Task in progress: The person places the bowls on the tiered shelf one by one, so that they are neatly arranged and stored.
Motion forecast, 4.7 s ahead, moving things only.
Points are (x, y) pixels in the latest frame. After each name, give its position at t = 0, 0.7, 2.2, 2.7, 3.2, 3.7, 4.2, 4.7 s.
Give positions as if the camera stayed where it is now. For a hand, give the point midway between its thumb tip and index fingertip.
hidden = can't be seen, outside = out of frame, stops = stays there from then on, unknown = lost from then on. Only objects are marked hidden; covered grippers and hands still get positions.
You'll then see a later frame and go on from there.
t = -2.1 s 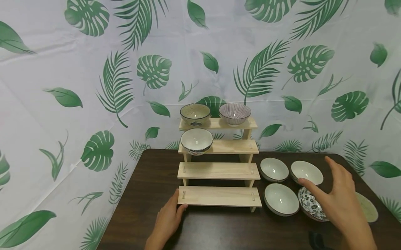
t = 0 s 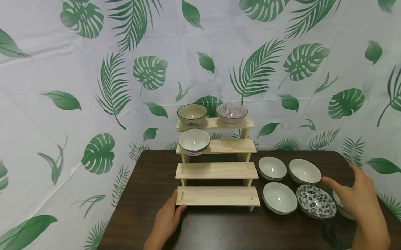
right hand: (343, 168) (350, 177) (354, 192) stops

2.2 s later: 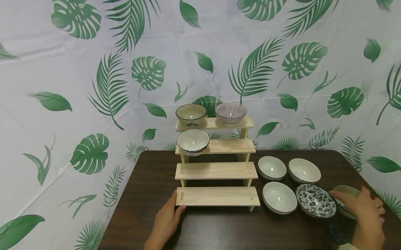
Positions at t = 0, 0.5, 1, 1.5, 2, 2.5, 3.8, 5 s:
olive-green bowl with dark rim and blue motif: (352, 202) (352, 202) (352, 202) (354, 201) (354, 200) (353, 198) (353, 182) (342, 171)
right hand: (354, 191) (353, 194) (355, 194) (355, 194) (354, 194) (354, 194) (354, 176) (345, 166)

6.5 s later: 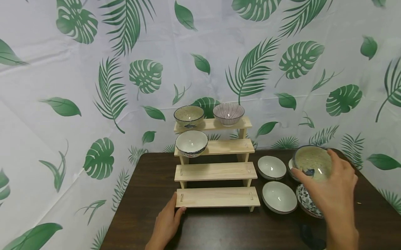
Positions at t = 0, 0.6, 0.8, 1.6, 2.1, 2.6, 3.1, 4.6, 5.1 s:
olive-green bowl with dark rim and blue motif: (313, 165) (289, 161) (285, 161) (271, 158) (262, 155) (257, 153) (250, 150) (231, 144) (231, 142)
right hand: (314, 159) (289, 156) (285, 157) (271, 151) (263, 148) (257, 147) (250, 146) (232, 140) (231, 138)

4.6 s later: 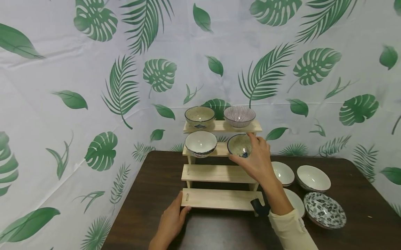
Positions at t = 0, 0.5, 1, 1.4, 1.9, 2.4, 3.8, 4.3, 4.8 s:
right hand: (242, 143) (240, 141) (239, 140) (238, 139) (243, 147) (248, 155) (269, 169) (279, 174) (290, 177)

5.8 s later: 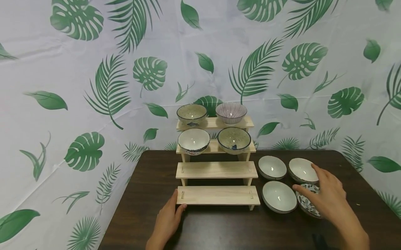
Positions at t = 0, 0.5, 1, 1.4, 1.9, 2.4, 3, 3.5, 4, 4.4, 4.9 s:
black-and-white floral bowl: (315, 201) (315, 201) (315, 201) (315, 201) (315, 201) (315, 201) (314, 199) (316, 196) (307, 183) (304, 181) (301, 179)
right hand: (306, 171) (308, 176) (309, 183) (308, 187) (308, 192) (308, 195) (309, 197) (312, 191) (305, 177) (303, 174) (299, 172)

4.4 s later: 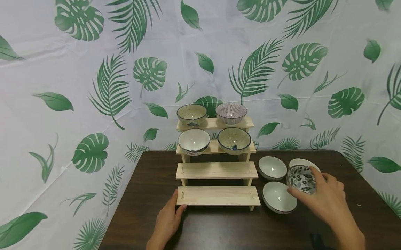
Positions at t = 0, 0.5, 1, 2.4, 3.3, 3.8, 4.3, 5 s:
black-and-white floral bowl: (304, 181) (301, 179) (295, 178) (266, 175) (244, 175) (237, 174) (230, 172) (219, 171)
right hand: (303, 174) (300, 172) (293, 173) (263, 170) (242, 171) (235, 172) (228, 169) (216, 170)

